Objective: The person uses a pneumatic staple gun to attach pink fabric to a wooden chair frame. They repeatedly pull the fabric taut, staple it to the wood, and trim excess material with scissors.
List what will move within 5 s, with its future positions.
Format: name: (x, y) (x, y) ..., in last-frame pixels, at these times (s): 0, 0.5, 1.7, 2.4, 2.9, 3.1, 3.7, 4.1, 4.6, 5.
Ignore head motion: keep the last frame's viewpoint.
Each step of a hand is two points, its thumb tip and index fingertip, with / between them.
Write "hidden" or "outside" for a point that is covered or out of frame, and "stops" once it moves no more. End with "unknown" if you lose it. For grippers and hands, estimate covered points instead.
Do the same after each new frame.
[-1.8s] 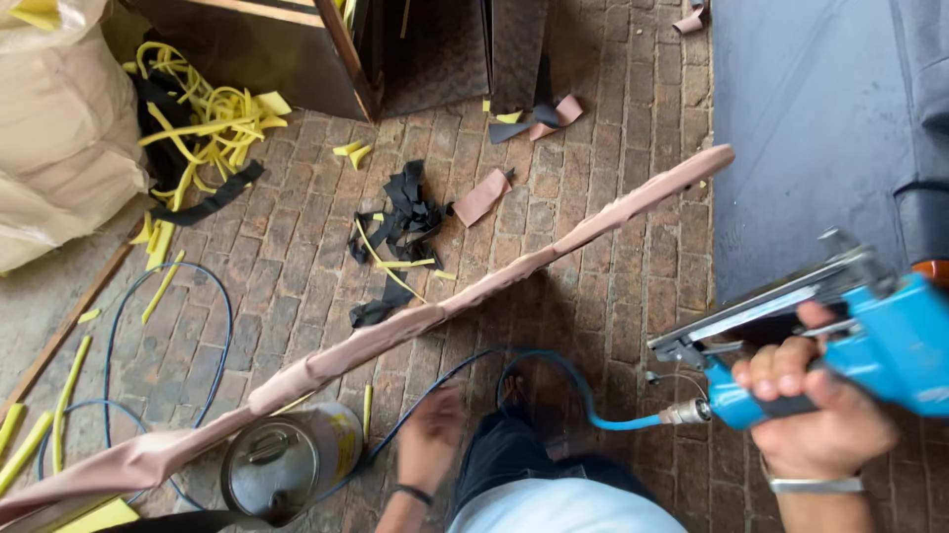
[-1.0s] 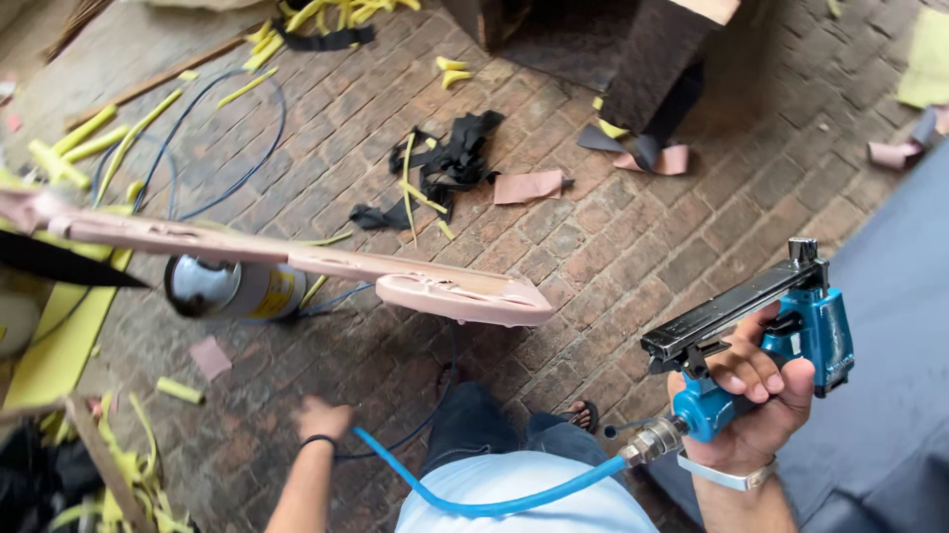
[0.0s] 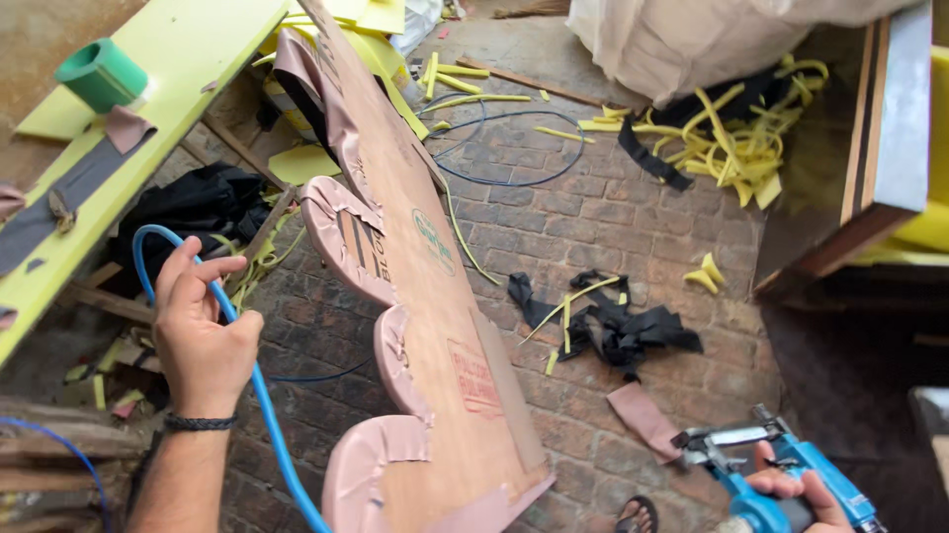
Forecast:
blue pneumatic staple gun: (771, 474) (716, 345) (434, 74) (372, 110) (344, 95) (351, 110) (357, 126) (360, 124) (364, 133) (367, 138)
blue air hose: (255, 378) (290, 351) (303, 205) (310, 226) (295, 194) (303, 218) (337, 221) (343, 228) (348, 238) (352, 243)
pink upholstery fabric: (308, 86) (308, 86) (308, 86) (280, 66) (266, 63) (287, 95) (313, 139) (316, 145) (320, 157) (330, 179)
left hand: (251, 308)/(240, 260) (255, 271)/(250, 231) (252, 174)/(250, 171) (284, 91)/(277, 95) (270, 85)/(246, 64) (288, 138)/(279, 117) (333, 166)/(332, 171) (337, 171)/(335, 174) (341, 157)/(337, 159) (344, 165)/(340, 172)
right hand: (804, 463)/(761, 437) (728, 340)/(686, 341) (429, 80)/(435, 83) (360, 123)/(367, 123) (337, 122)/(335, 119) (345, 136)/(347, 133) (359, 146)/(357, 130) (351, 148)/(358, 137) (356, 156)/(368, 145) (358, 161)/(361, 148)

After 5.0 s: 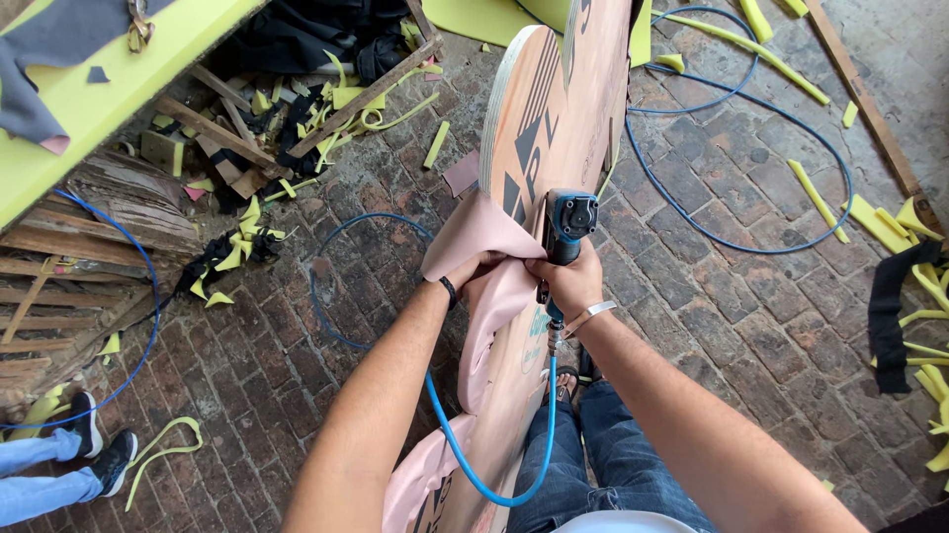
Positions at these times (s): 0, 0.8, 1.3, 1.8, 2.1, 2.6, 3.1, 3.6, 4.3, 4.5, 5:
blue pneumatic staple gun: (566, 230) (565, 233) (557, 228) (554, 233) (553, 228) (562, 227) (701, 368) (699, 446) outside outside outside
blue air hose: (448, 429) (441, 410) (423, 385) (430, 409) (440, 425) (436, 417) (442, 374) (447, 366) outside outside outside
pink upholstery fabric: (479, 237) (412, 168) (481, 31) (486, 131) (488, 139) (494, 141) (498, 110) stops
left hand: (509, 246)/(499, 230) (324, 160)/(378, 117) outside (408, 43)/(428, 55) (495, 256)/(495, 245) (498, 249)/(493, 244) (402, 354)/(409, 330) outside/(383, 492) outside outside outside
right hand: (530, 262)/(547, 238) (531, 263)/(550, 247) (529, 263)/(551, 247) (527, 264)/(547, 251) (527, 260)/(547, 249) (528, 258)/(544, 238) (686, 334)/(687, 343) (693, 441)/(653, 433) outside outside outside

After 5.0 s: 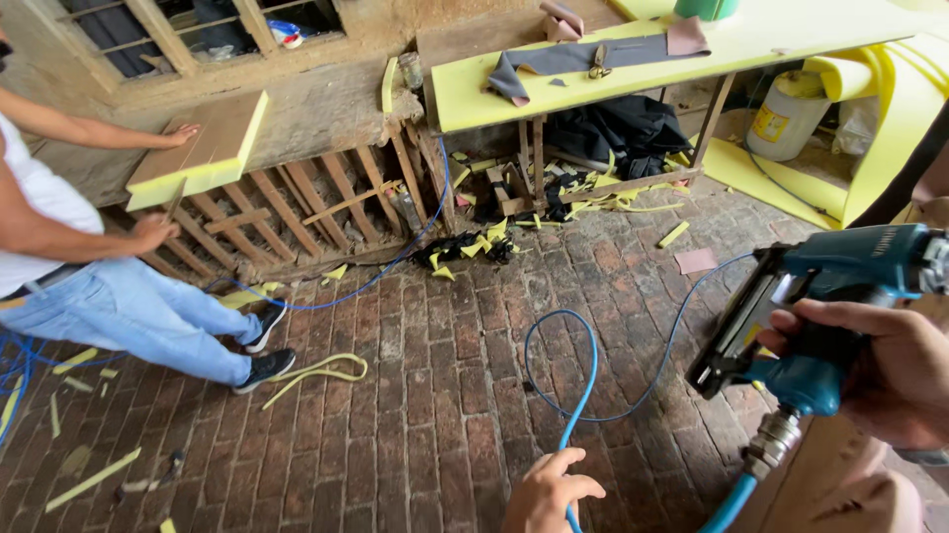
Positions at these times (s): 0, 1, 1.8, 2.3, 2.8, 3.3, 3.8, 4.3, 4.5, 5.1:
blue pneumatic staple gun: (823, 318) (640, 100) (679, 84) (659, 73) (646, 83) stops
blue air hose: (571, 429) (506, 180) (611, 158) (641, 119) (874, 112) stops
pink upholstery fabric: outside outside outside outside outside outside outside (946, 230) stops
large metal scissors: (599, 61) (599, 61) (599, 61) (600, 81) (589, 69) (754, 139) (776, 234) (796, 239) (799, 232) (797, 228)
left hand: (570, 498)/(594, 493) (501, 214)/(509, 210) (554, 147)/(560, 149) (601, 96)/(591, 90) (598, 96)/(594, 96) (763, 169)/(767, 170) (850, 246)/(857, 252) (868, 274)/(860, 275) (874, 268)/(877, 271) (866, 271)/(866, 274)
right hand: (811, 300)/(791, 312) (623, 96)/(613, 103) (658, 87)/(668, 93) (639, 96)/(647, 91) (650, 140)/(655, 146) (689, 172)/(701, 179) (720, 234)/(713, 247) (751, 234)/(730, 236) (764, 230)/(740, 232) (769, 228)/(743, 228)

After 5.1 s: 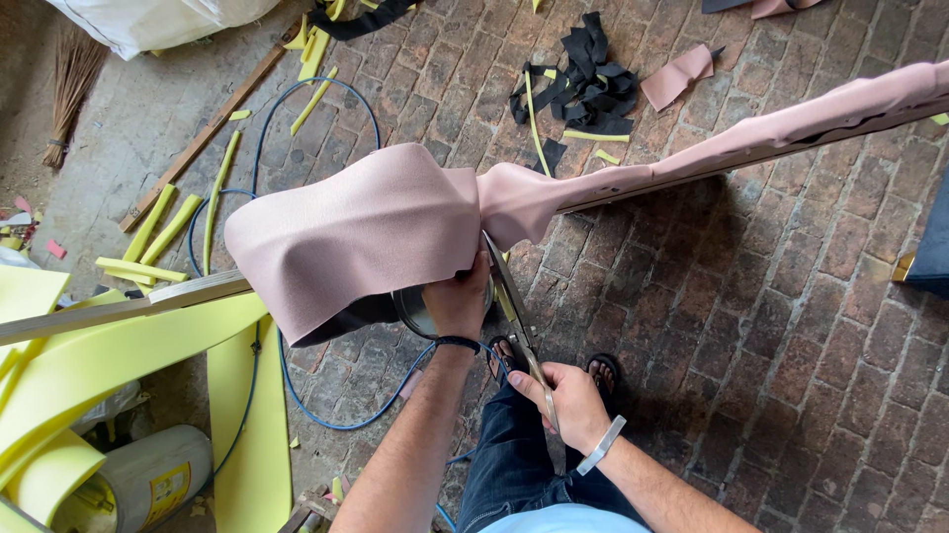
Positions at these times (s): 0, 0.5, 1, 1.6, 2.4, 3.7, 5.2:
blue air hose: (338, 428) (338, 428) (338, 428) (338, 428) (338, 428) (338, 428) outside
pink upholstery fabric: (356, 237) (369, 246) (405, 303) (403, 356) (381, 352) (366, 258) (366, 258)
large metal scissors: (526, 348) (535, 337) (688, 142) (453, 58) (443, 81) outside outside
left hand: (484, 253)/(468, 253) (484, 254)/(473, 252) (499, 252)/(502, 256) (475, 234)/(474, 249) (465, 232)/(464, 243) (482, 268)/(463, 268) outside
right hand: (514, 376)/(532, 401) (529, 382)/(554, 404) (754, 191)/(758, 151) (509, 16)/outside (484, 47)/(462, 25) (514, 5)/outside outside

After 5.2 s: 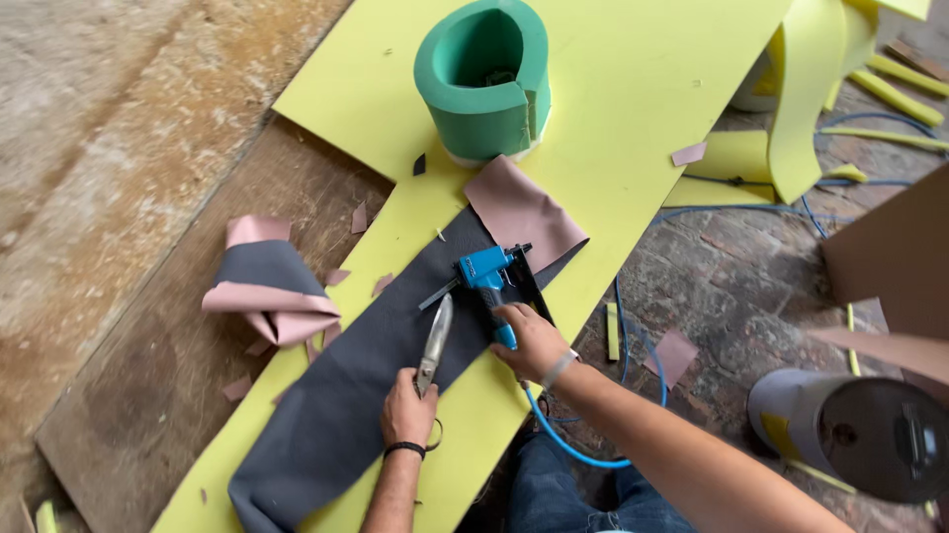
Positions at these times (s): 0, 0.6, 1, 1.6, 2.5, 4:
blue pneumatic staple gun: (497, 289) (569, 333) outside outside outside outside
blue air hose: (593, 462) (680, 447) outside outside outside outside
pink upholstery fabric: (882, 348) (882, 348) (882, 348) outside outside outside
left hand: (435, 383)/(418, 372) (491, 328)/(495, 316) outside outside outside outside
right hand: (493, 349)/(496, 311) (559, 379)/(585, 347) outside outside outside outside

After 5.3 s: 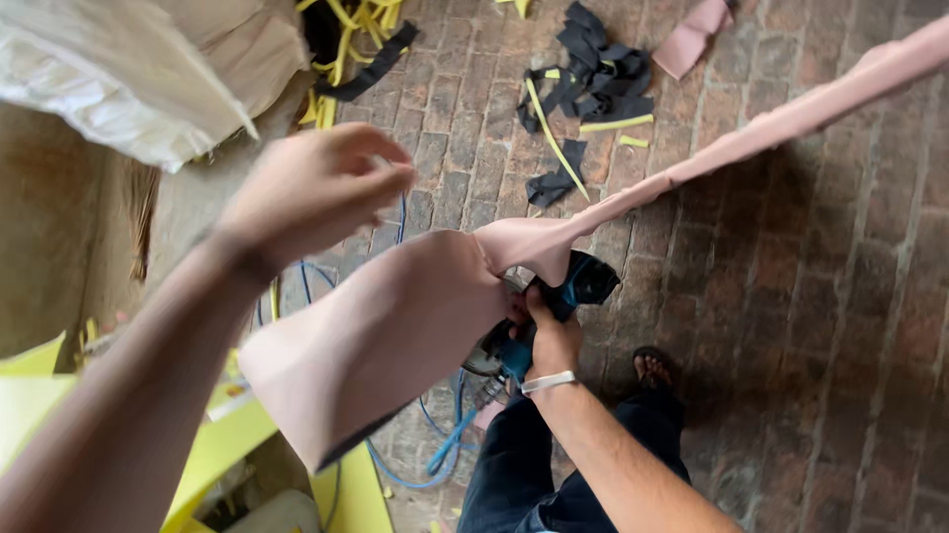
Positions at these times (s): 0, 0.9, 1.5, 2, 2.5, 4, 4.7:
blue pneumatic staple gun: (556, 303) (526, 319) (528, 316) (551, 331) (548, 403) outside hidden
blue air hose: (445, 452) (404, 476) (402, 459) (459, 454) (499, 485) (533, 467) (533, 467)
pink upholstery fabric: (378, 341) (375, 352) (364, 345) (292, 336) (292, 336) (292, 336) (281, 314)
left hand: (384, 185)/(384, 178) (466, 252)/(456, 246) (463, 258)/(466, 240) (424, 272)/(438, 224) (587, 492)/(544, 443) outside (440, 243)/(417, 251)
right hand: (530, 292)/(532, 290) (494, 298)/(504, 286) (488, 298)/(507, 283) (514, 326)/(530, 318) (556, 404)/(538, 369) (583, 345)/(561, 328) (442, 189)/(405, 194)

